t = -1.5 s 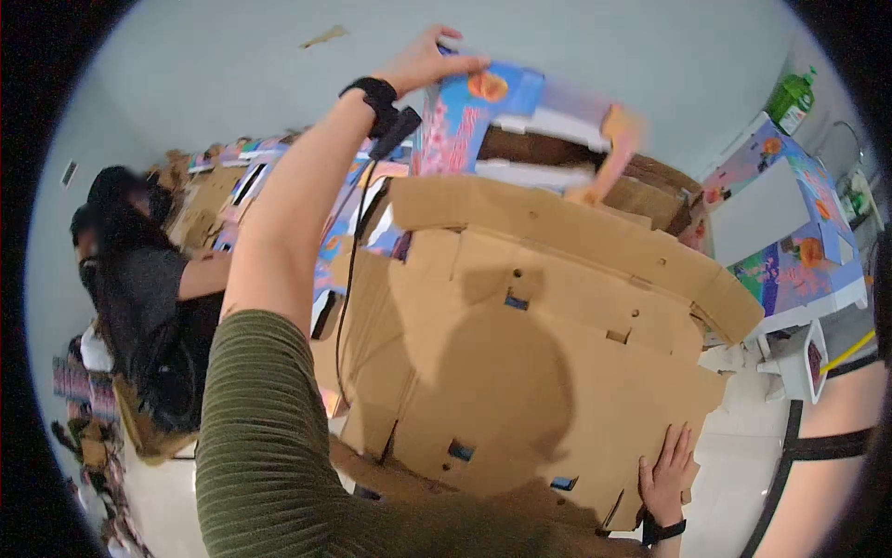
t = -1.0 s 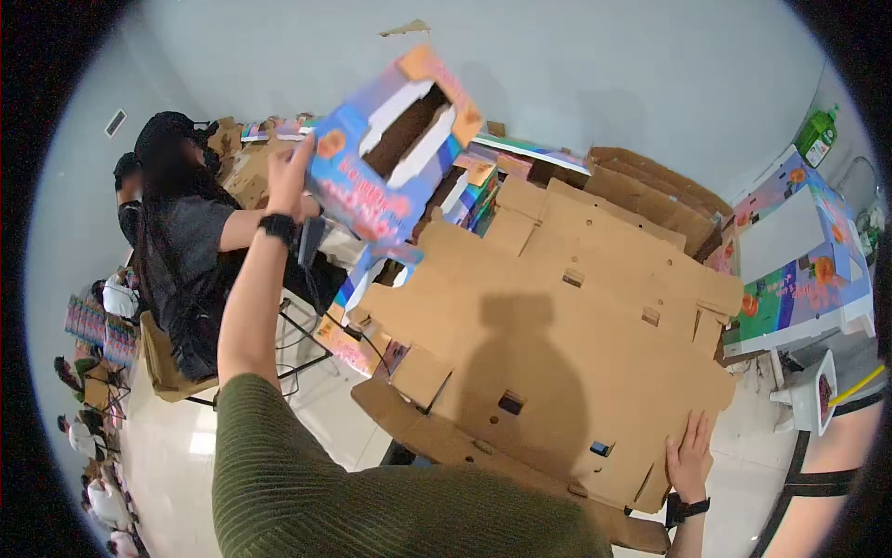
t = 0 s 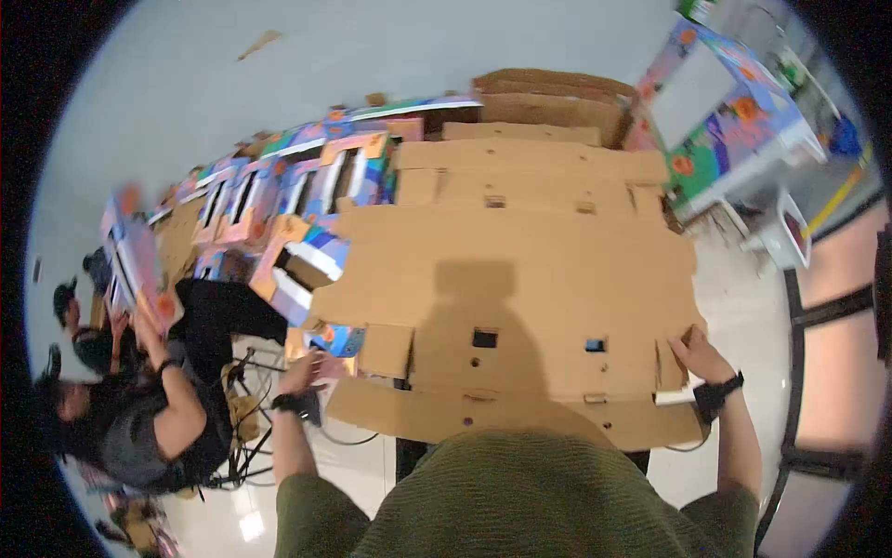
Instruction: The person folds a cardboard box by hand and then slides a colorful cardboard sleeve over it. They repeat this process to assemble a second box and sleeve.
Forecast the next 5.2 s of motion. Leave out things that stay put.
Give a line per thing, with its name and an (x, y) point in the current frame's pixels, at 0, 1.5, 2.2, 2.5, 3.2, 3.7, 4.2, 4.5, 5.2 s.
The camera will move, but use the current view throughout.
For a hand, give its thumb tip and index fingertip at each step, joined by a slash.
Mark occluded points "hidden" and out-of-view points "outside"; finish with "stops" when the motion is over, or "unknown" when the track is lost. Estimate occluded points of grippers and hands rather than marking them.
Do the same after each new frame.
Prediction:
stack of flat brown cardboard blanks: (509, 286) (532, 299) (553, 276) (539, 201) (531, 192) (528, 172) (533, 161) (525, 183) (523, 194)
left hand: (315, 349)/(327, 360) (312, 363)/(324, 348) (333, 261)/(345, 257) (338, 201)/(348, 198) (437, 227)/(440, 228) (435, 207)/(435, 201) (424, 195)/(425, 192) (441, 222)/(443, 220) (437, 260)/(429, 263)
right hand: (670, 337)/(681, 327) (688, 365)/(672, 350) (712, 298)/(695, 289) (699, 215)/(683, 210) (615, 222)/(615, 215) (626, 209)/(630, 201) (634, 187)/(635, 180) (606, 218)/(607, 216) (602, 234)/(603, 230)

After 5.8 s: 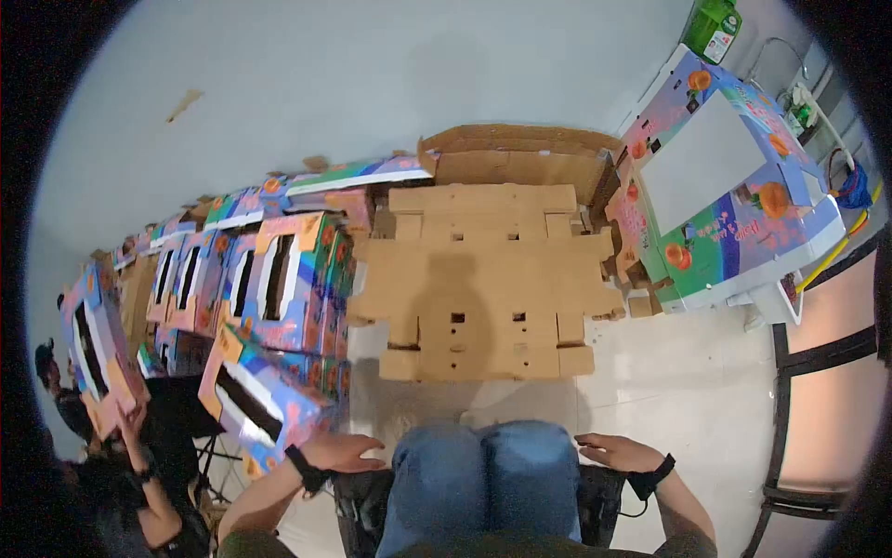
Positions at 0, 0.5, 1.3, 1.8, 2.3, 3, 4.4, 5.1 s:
colorful peach-print cardboard box: (262, 398) (262, 398) (262, 398) (262, 398) (262, 398) (261, 400) (391, 384) (460, 367)
left hand: (377, 465)/(375, 447) (364, 484)/(353, 475) (364, 491)/(363, 485) (362, 492)/(357, 484) (378, 480)/(364, 468) (312, 464)/(285, 444) (384, 480)/(359, 413) (479, 444)/(460, 393)
right hand: (584, 449)/(579, 440) (592, 479)/(601, 476) (595, 489)/(600, 484) (592, 487)/(594, 486) (584, 471)/(592, 468) (585, 465)/(594, 461) (590, 481)/(597, 465) (592, 480)/(598, 466)

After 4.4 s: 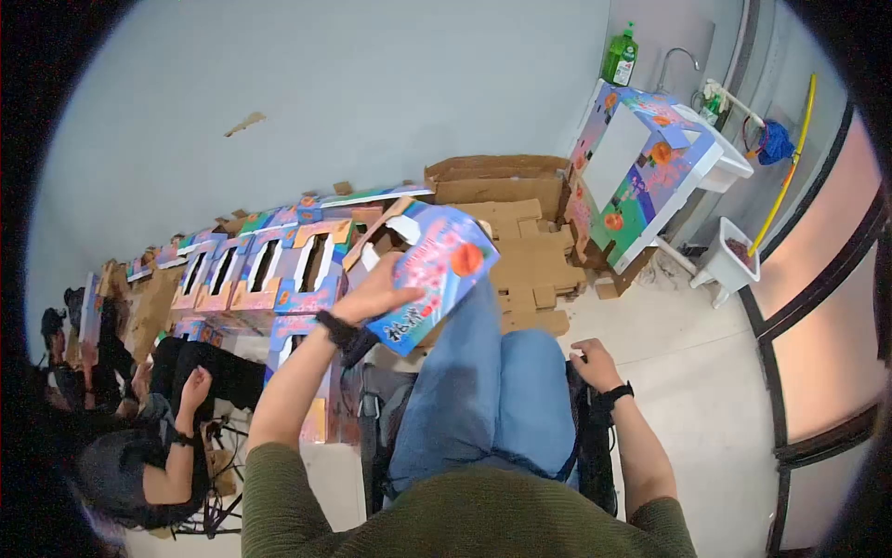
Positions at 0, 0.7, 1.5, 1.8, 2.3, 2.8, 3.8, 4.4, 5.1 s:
colorful peach-print cardboard box: (418, 272) (462, 278) (471, 274) (467, 274) (470, 278) (470, 279) (474, 276) (472, 313) (494, 321)
left hand: (419, 292)/(405, 256) (478, 310)/(463, 282) (476, 308)/(475, 272) (461, 313)/(459, 274) (458, 319)/(457, 283) (457, 319)/(456, 283) (466, 333)/(464, 294) (483, 382)/(492, 323) (522, 384)/(528, 328)
right hand: (571, 355)/(574, 346) (572, 355)/(575, 347) (574, 356)/(576, 348) (574, 354)/(576, 346) (575, 353)/(576, 345) (575, 354)/(577, 344) (516, 280)/(547, 294) (537, 336)/(549, 294) (537, 371)/(540, 336)

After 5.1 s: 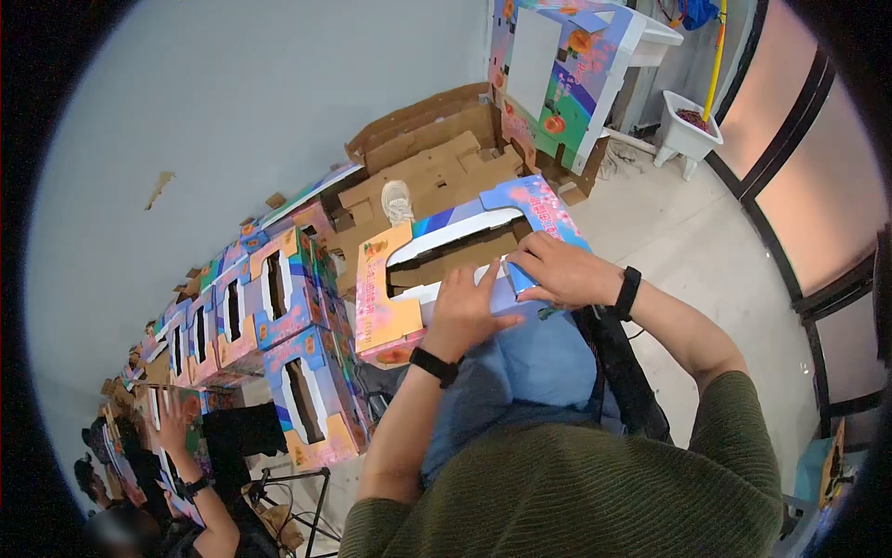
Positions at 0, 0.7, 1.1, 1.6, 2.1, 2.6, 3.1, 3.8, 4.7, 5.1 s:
colorful peach-print cardboard box: (463, 265) (461, 269) (458, 274) (462, 272) (465, 267) (464, 267) (465, 276) (471, 280) (474, 281) (478, 284)
left hand: (517, 320)/(499, 258) (530, 325)/(505, 268) (529, 327)/(504, 268) (530, 308)/(511, 259) (452, 362)/(429, 314) (448, 347)/(424, 312) (407, 269)/(393, 236) (406, 258)/(396, 232) (481, 255)/(460, 213) (485, 261)/(464, 215)
right hand: (526, 301)/(515, 261) (534, 323)/(530, 291) (545, 297)/(557, 282) (511, 327)/(494, 277) (483, 346)/(468, 287) (490, 350)/(467, 290) (487, 363)/(467, 303) (491, 369)/(473, 310) (501, 365)/(471, 318) (501, 219)/(492, 189)

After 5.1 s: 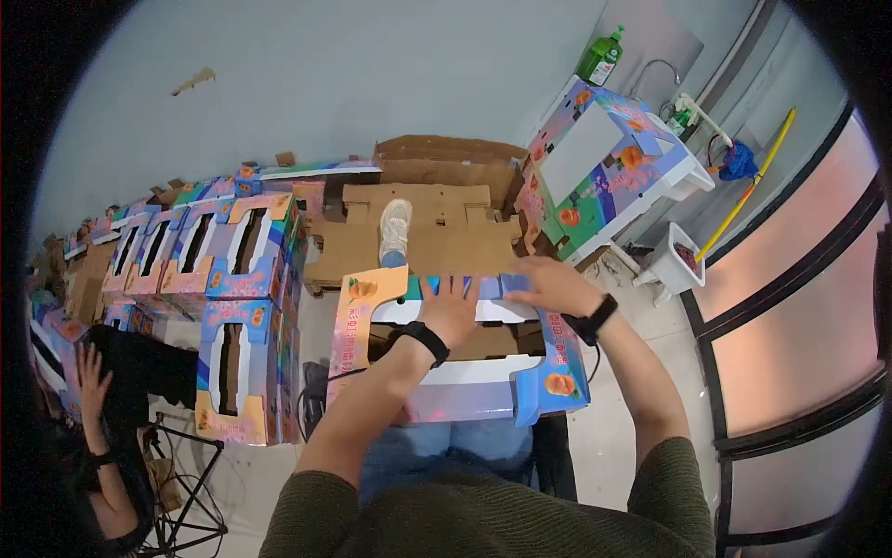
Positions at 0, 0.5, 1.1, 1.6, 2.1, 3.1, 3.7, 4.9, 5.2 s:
colorful peach-print cardboard box: (460, 345) (461, 348) (464, 345) (458, 343) (458, 324) (445, 327) (445, 349) (432, 187) (419, 227)
left hand: (472, 325)/(472, 276) (477, 326)/(478, 278) (476, 324)/(471, 274) (470, 302)/(468, 279) (393, 225)/(408, 192) (345, 293)/(343, 274) (373, 450)/(387, 416) (275, 151)/(291, 109) (282, 282)/(300, 250)
right hand: (509, 300)/(511, 267) (513, 302)/(519, 273) (624, 300)/(627, 270) (593, 366)/(611, 339) (657, 370)/(643, 358) (658, 393)/(650, 379) (599, 386)/(615, 352) (632, 230)/(611, 188) (557, 307)/(536, 279)

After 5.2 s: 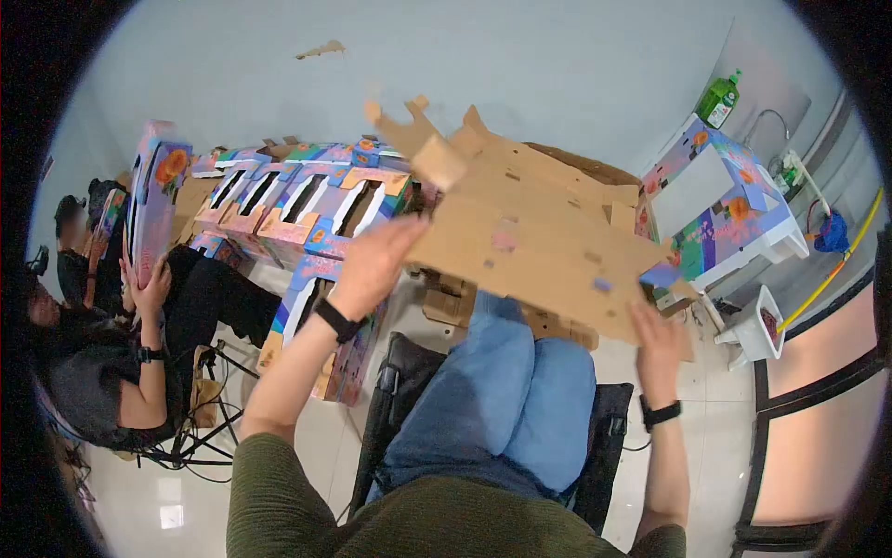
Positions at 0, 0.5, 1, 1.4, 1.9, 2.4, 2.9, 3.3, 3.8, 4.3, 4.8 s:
colorful peach-print cardboard box: (537, 230) (509, 265) (518, 252) (518, 252) (534, 250) (535, 257) (570, 279) (529, 271) stops
colorful peach-print cardboard box: (156, 198) (156, 198) (294, 299) (312, 287) (317, 291) (306, 225) (430, 221) (560, 393) (579, 475) (540, 483) (529, 450)
left hand: (398, 248)/(423, 222) (425, 301)/(434, 270) (345, 323)/(328, 283) (340, 334)/(311, 309) (333, 341)/(301, 313) (328, 283)/(289, 258) (391, 338)/(369, 260) (484, 428)/(524, 377) (549, 443)/(570, 397) (548, 444)/(569, 403) (524, 484)/(554, 449)
right hand: (649, 339)/(636, 306) (575, 382)/(576, 354) (565, 391)/(570, 361) (574, 360)/(598, 329) (541, 331)/(545, 304) (508, 303)/(502, 296) (579, 333)/(587, 315) (666, 422)/(676, 401) (567, 440)/(587, 390) (570, 438)/(594, 394) (562, 489)/(583, 436)

